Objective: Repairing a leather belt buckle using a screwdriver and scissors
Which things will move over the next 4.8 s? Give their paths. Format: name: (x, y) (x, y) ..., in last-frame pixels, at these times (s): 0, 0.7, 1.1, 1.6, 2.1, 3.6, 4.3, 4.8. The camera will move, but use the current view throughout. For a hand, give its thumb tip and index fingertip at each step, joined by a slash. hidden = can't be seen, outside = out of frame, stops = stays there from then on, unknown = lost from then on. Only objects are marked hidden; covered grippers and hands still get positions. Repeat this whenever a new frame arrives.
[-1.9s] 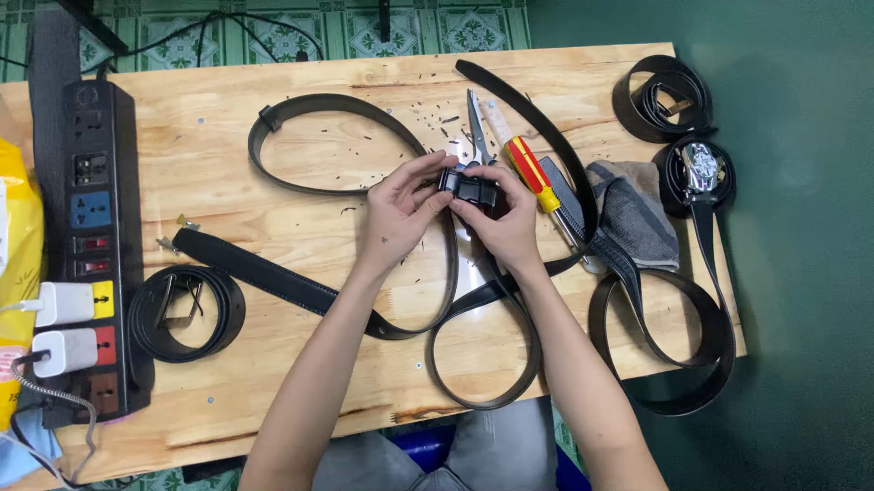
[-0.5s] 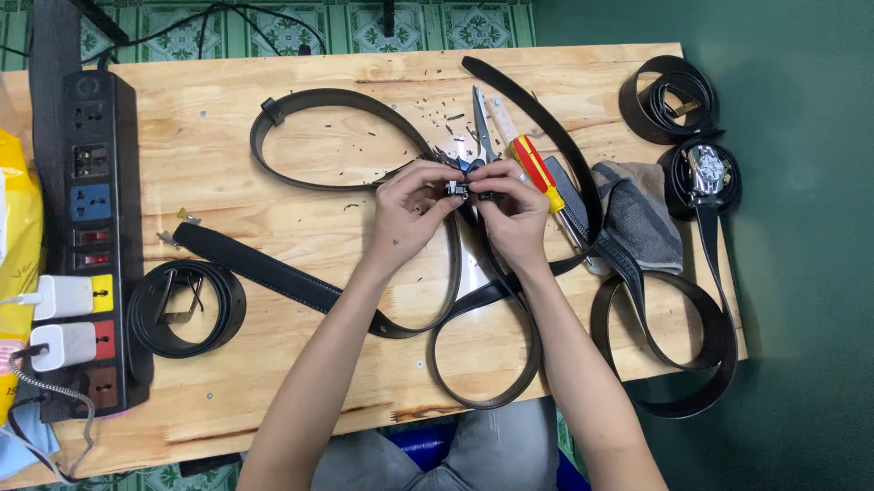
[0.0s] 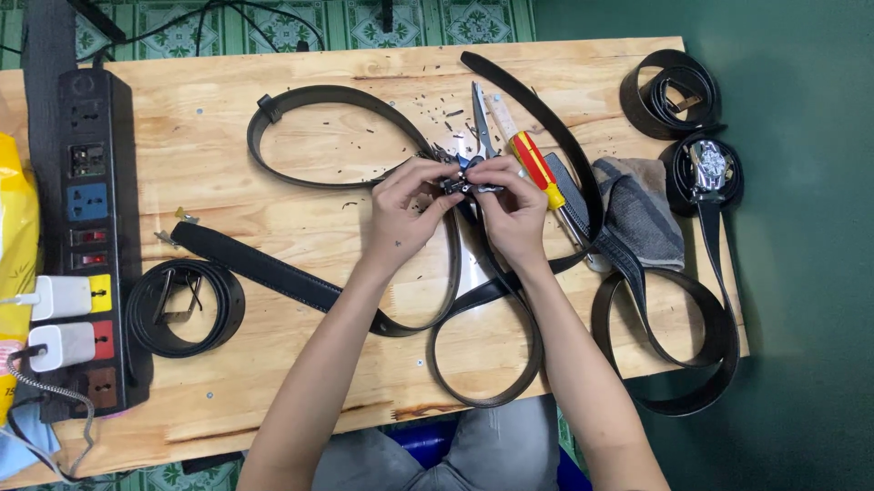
black metal belt buckle: (467, 185) (464, 188) (470, 184) (468, 184) (470, 184) (471, 186) (448, 172) (438, 170)
left hand: (463, 191)/(459, 169) (468, 196)/(461, 179) (473, 195)/(464, 183) (461, 188)/(458, 170) (465, 190)/(459, 168) (466, 193)/(462, 171) (447, 178)/(438, 159) (439, 178)/(427, 157)
right hand: (471, 182)/(469, 176) (476, 182)/(467, 176) (477, 184)/(480, 161) (473, 184)/(476, 169) (473, 182)/(473, 172) (480, 186)/(479, 162) (522, 182)/(517, 172) (530, 171)/(513, 164)

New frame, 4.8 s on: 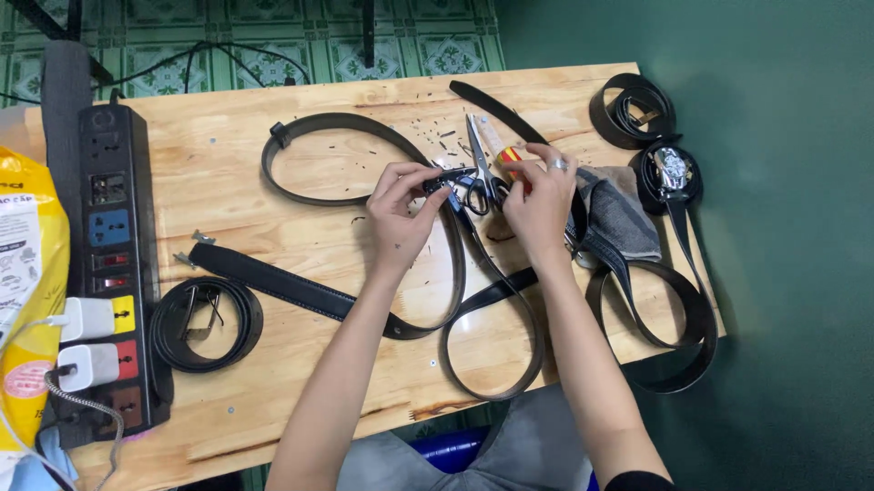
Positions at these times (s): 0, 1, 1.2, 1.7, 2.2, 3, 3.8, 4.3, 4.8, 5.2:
left hand: (447, 186)/(435, 168) (448, 184)/(436, 168) (447, 185)/(436, 168) (449, 185)/(440, 167) (458, 187)/(451, 170) (456, 181)/(451, 168) (454, 194)/(459, 189) (446, 190)/(456, 184) (455, 192)/(452, 171) (460, 199)/(454, 177)
right hand: (521, 179)/(506, 173) (496, 167)/(491, 159) (494, 162)/(493, 152) (492, 159)/(495, 156) (492, 170)/(496, 166) (464, 186)/(467, 181) (465, 194)/(467, 172) (460, 190)/(465, 178) (463, 188)/(456, 184) (468, 185)/(463, 185)

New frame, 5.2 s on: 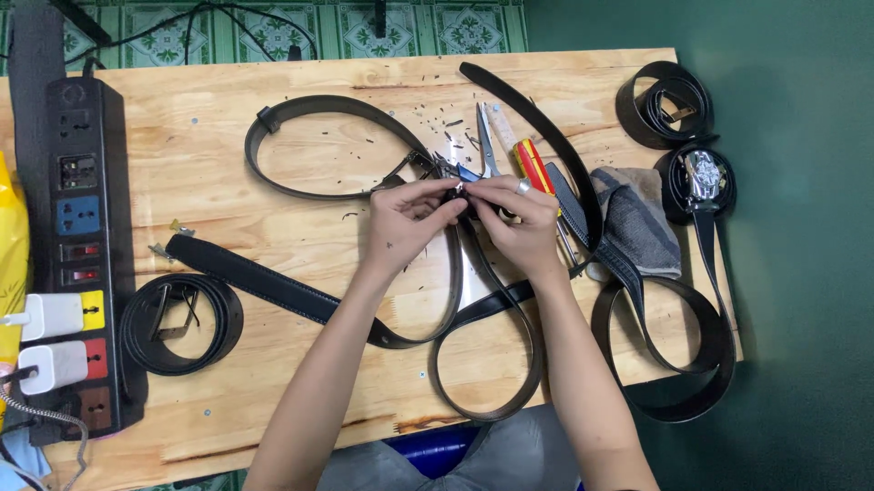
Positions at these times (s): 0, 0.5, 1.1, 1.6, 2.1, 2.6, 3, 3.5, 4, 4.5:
left hand: (462, 206)/(456, 180) (457, 197)/(455, 174) (457, 194)/(455, 174) (459, 193)/(454, 177) (457, 191)/(461, 176) (461, 195)/(463, 182) (462, 194)/(463, 180) (460, 190)/(469, 183) (439, 181)/(451, 174) (440, 184)/(449, 177)
right hand: (470, 191)/(464, 192) (474, 189)/(466, 189) (472, 192)/(466, 189) (471, 194)/(464, 188) (474, 189)/(465, 187) (477, 189)/(467, 190) (476, 188)/(465, 190) (473, 186)/(470, 191) (540, 292)/(541, 305) (536, 469)/outside

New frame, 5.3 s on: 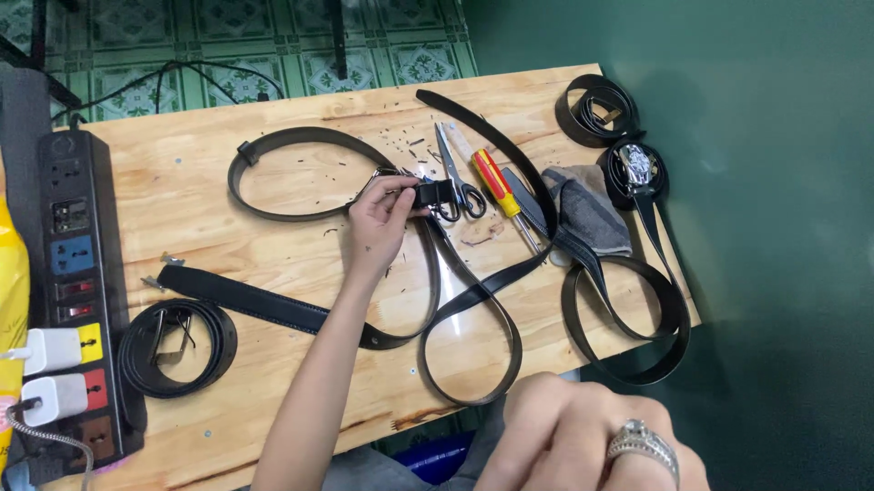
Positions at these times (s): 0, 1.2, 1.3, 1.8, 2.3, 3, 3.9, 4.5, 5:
black metal belt buckle: (430, 194) (389, 159) (400, 163) (400, 200) (409, 215) (405, 210) (404, 213) (404, 213) (414, 211)
black leather belt with pin buckle: (382, 162) (310, 194) (308, 212) (321, 203) stops
blue-handled cutting pliers: (433, 214) (433, 214) (433, 214) (442, 199) (423, 183) stops
left hand: (411, 192)/(416, 184) (364, 171)/(366, 160) (374, 171)/(378, 161) (389, 205)/(394, 199) (403, 219)/(407, 215) (398, 210)/(403, 210) (401, 216)/(402, 203) stops

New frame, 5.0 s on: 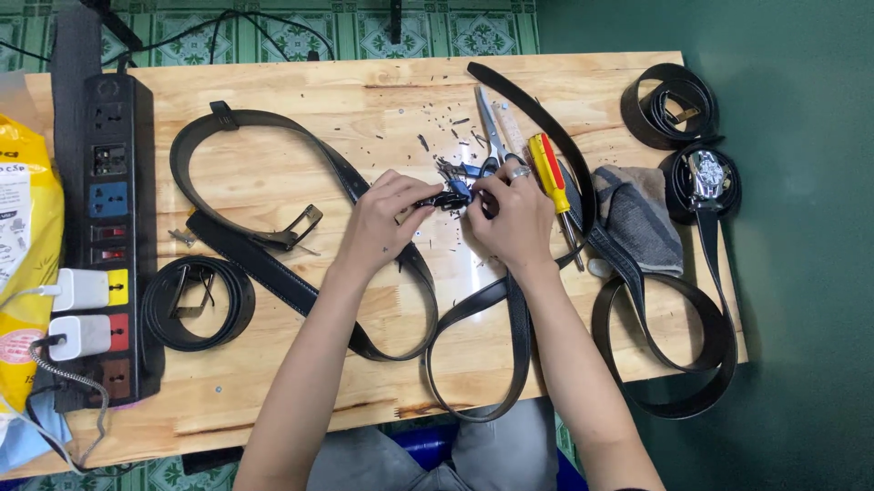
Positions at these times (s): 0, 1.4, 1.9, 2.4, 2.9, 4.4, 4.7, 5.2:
black metal belt buckle: (445, 199) (434, 198) (425, 198) (424, 199) (427, 197) (424, 200) stops
red and yellow screwdriver: (556, 188) (543, 165) (472, 213) (474, 208) stops
left hand: (430, 207)/(442, 189) (426, 209)/(430, 180) (425, 209)/(428, 174) (420, 210)/(425, 189) stops
right hand: (475, 200)/(477, 195) (536, 184)/(554, 154) (456, 209)/(459, 191) (462, 201)/(464, 195) (466, 200)/(467, 196) (457, 205)/(466, 186) stops

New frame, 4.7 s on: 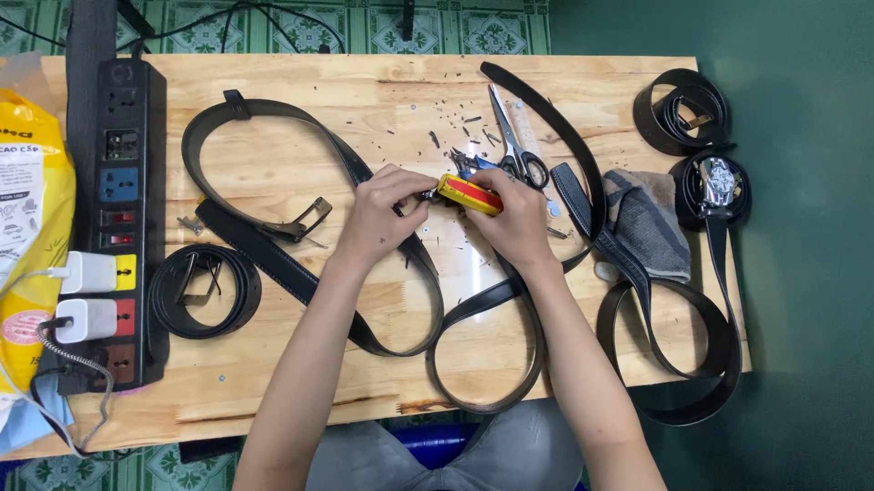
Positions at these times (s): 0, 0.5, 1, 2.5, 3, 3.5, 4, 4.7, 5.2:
black metal belt buckle: (432, 195) (428, 197) (429, 198) (426, 197) (428, 195) (434, 191) (451, 203) stops
red and yellow screwdriver: (486, 202) (483, 204) (484, 203) (480, 200) (480, 197) (487, 204) (503, 199) stops
right hand: (466, 203)/(471, 180) (467, 206)/(470, 183) (464, 203)/(471, 185) (471, 202)/(466, 189) (472, 202)/(468, 190) (459, 202)/(466, 169) (473, 199)/(482, 171) (475, 196)/(489, 171) (476, 200)/(491, 173)

